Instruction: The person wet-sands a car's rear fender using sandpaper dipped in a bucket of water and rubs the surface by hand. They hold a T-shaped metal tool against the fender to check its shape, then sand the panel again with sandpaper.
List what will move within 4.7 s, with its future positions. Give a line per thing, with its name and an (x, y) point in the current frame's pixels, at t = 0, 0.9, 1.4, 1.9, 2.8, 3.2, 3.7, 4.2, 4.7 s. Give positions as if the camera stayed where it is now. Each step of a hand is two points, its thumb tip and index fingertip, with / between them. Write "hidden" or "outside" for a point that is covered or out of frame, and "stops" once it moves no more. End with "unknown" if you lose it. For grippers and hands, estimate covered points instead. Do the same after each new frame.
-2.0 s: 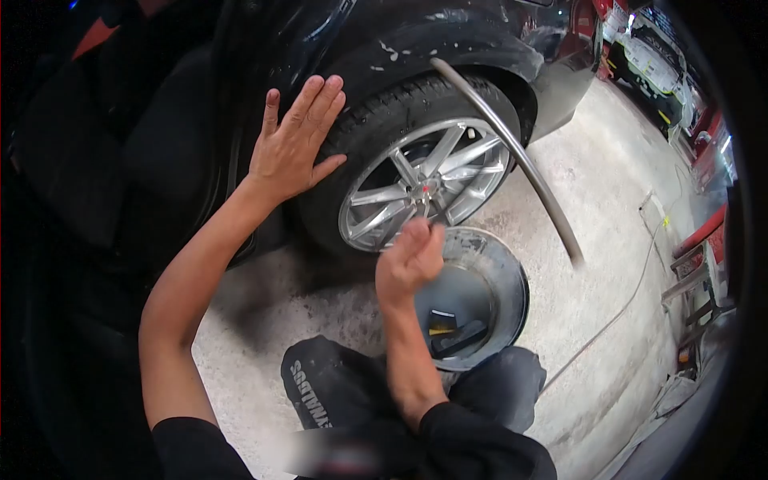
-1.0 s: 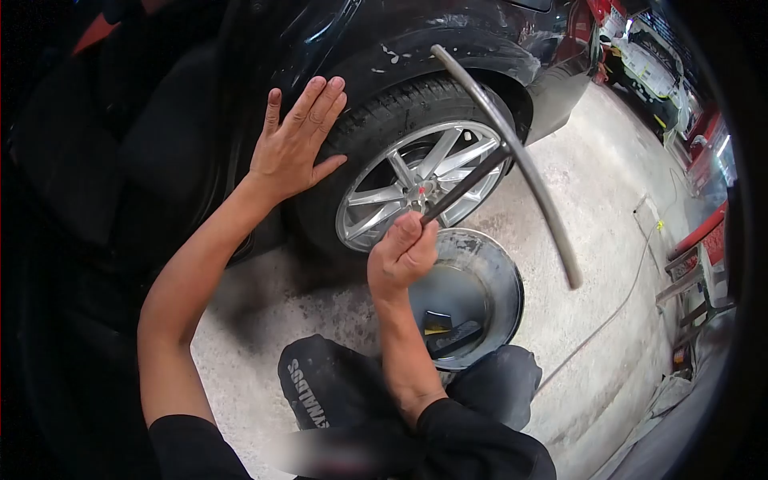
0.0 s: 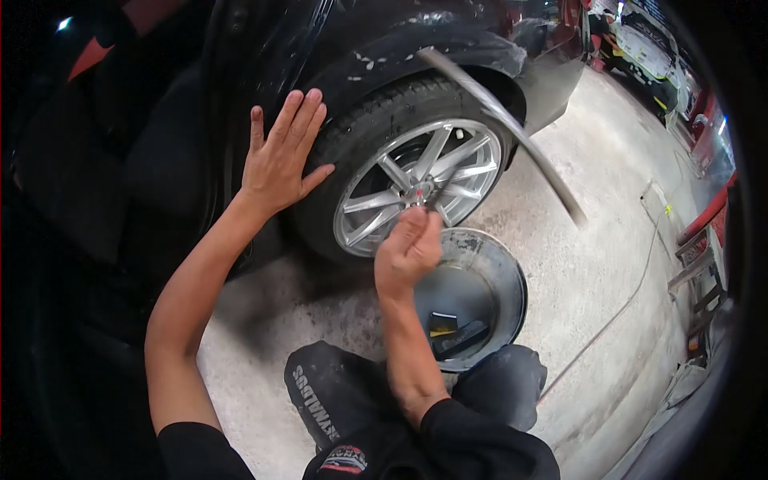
T-shaped metal tool: (482, 130) (449, 107) (528, 169) (528, 162) (512, 174) (490, 139) (477, 144) (541, 168) (531, 150)
right hand: (411, 207)/(404, 217) (407, 190)/(402, 202) (476, 229)/(451, 241) (485, 230)/(464, 233) (464, 236)/(437, 244) (430, 211)/(405, 223) (419, 217)/(394, 234) (461, 229)/(424, 239) (465, 217)/(432, 228)

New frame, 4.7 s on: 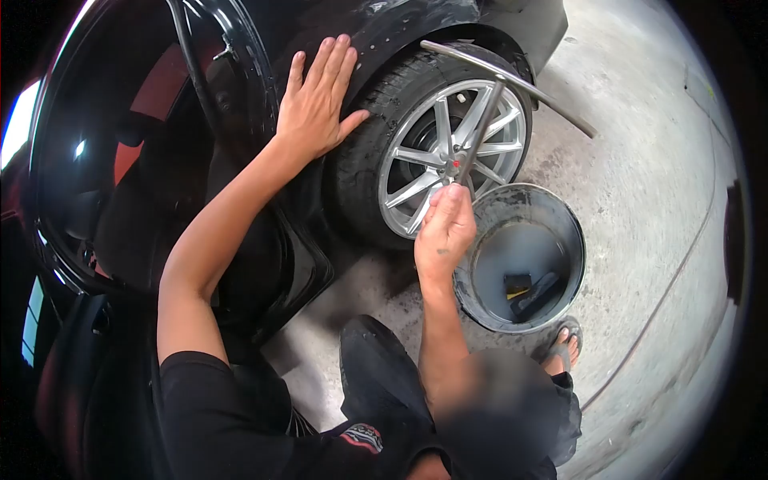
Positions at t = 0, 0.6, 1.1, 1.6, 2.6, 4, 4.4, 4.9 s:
T-shaped metal tool: (496, 94) (471, 117) (395, 105) (471, 102) (545, 123) (672, 430) hidden hidden
left hand: (367, 110)/(351, 50) (339, 162)/(308, 107) (337, 163)/(309, 108) unknown
right hand: (454, 186)/(432, 205) (400, 190)/(399, 196) (393, 179)/(397, 190) (402, 190)/(403, 196) (479, 193)/(461, 207) (643, 450)/(644, 457) (657, 311)/(661, 300) (566, 290)/(566, 280)

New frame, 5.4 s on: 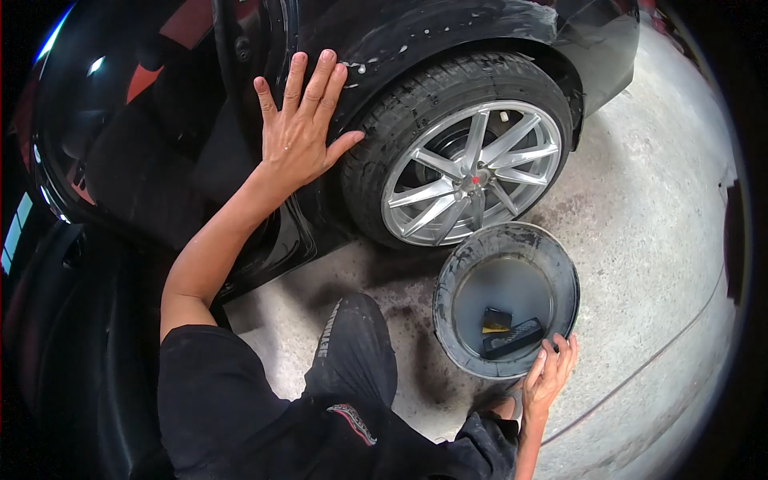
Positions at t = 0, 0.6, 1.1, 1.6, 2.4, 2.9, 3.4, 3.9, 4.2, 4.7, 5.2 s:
folded black and yellow sandpaper: (496, 320) (496, 320) (496, 320) (504, 319) (320, 59) (351, 66) (414, 47) (327, 66) (327, 74) (321, 99) (352, 62)
left hand: (363, 133)/(342, 65) (315, 125)/(274, 75) (290, 143)/(265, 103) (277, 143)/(257, 88) (251, 146)/(257, 86) (247, 143)/(255, 88) (252, 143)/(258, 87) (241, 142)/(250, 89) stops
right hand: (545, 353)/(547, 345) (525, 286)/(532, 254) (473, 303)/(492, 290) (496, 319)/(504, 314) (318, 96)/(340, 43) (318, 102)/(366, 56) (371, 66)/(424, 31) (295, 121)/(337, 68) (287, 124)/(340, 74) (303, 126)/(354, 82) (313, 98)/(371, 56)

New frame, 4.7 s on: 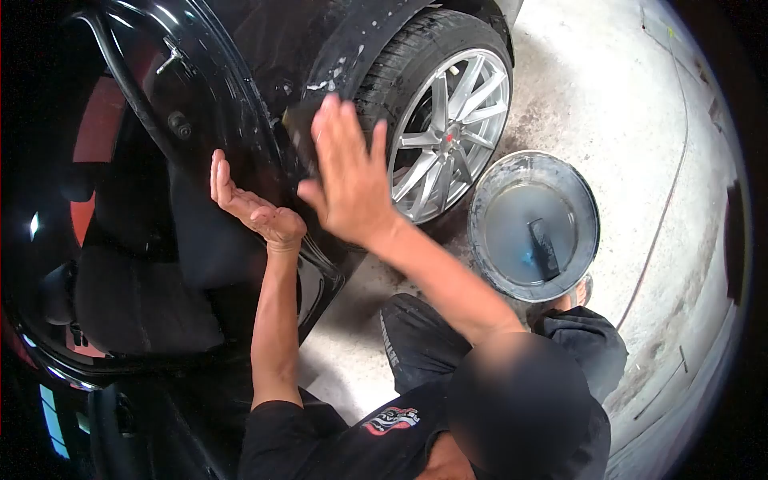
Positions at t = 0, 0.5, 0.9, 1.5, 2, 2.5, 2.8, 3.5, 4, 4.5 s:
folded black and yellow sandpaper: (312, 134) (328, 82) (310, 120) (290, 110) (285, 127) (274, 67) (277, 68) (299, 138) (259, 31) (281, 94)
right hand: (299, 171)/(329, 102) (298, 138)/(337, 69) (303, 150)/(336, 78) (273, 150)/(281, 84) (262, 176)/(268, 104) (266, 124)/(252, 68) (263, 115)/(250, 55) (288, 167)/(272, 115) (254, 90)/(235, 41) (272, 123)/(250, 76)

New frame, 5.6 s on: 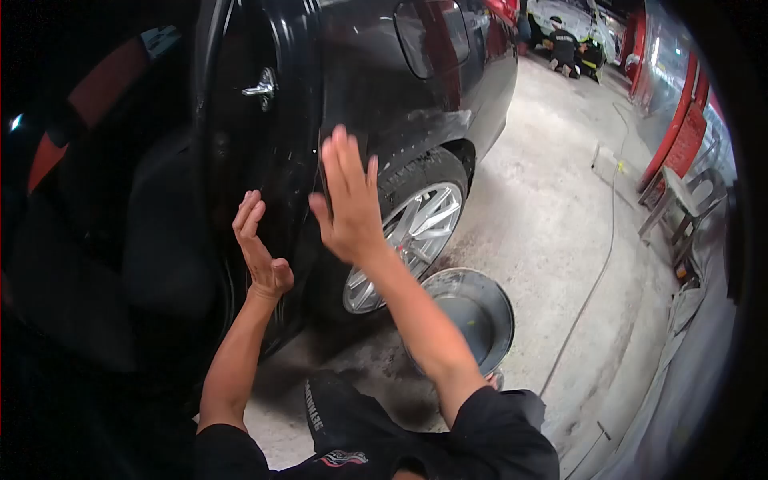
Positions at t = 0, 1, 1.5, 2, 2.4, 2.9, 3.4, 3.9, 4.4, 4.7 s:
folded black and yellow sandpaper: (342, 162) (338, 46) (329, 94) (337, 130) (338, 163) (389, 125) (411, 132) (360, 176) (427, 127) (414, 129)
right hand: (315, 183)/(329, 132) (317, 76)/(325, 35) (314, 129)/(319, 79) (321, 143)/(327, 97) (320, 185)/(331, 136) (350, 161)/(374, 119) (370, 142)/(398, 118) (334, 195)/(366, 152) (400, 133)/(423, 108) (406, 131)/(425, 111)

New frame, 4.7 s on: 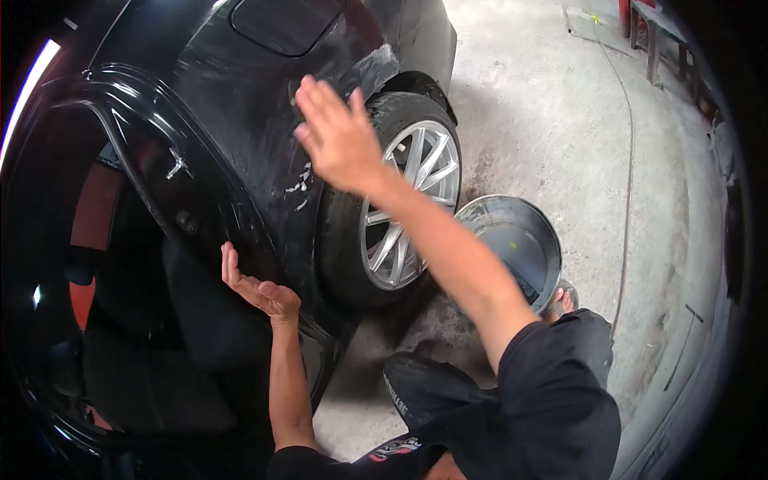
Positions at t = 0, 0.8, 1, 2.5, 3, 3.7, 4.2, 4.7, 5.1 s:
folded black and yellow sandpaper: (318, 106) (274, 110) (335, 71) (281, 109) (259, 112) (492, 244) (467, 205) (262, 140) (233, 105)
right hand: (309, 113)/(320, 81) (276, 138)/(273, 101) (303, 94)/(317, 58) (261, 123)/(271, 83) (241, 122)/(243, 85) (488, 254)/(490, 234) (459, 202)/(461, 199) (246, 172)/(255, 112) (225, 154)/(229, 95)

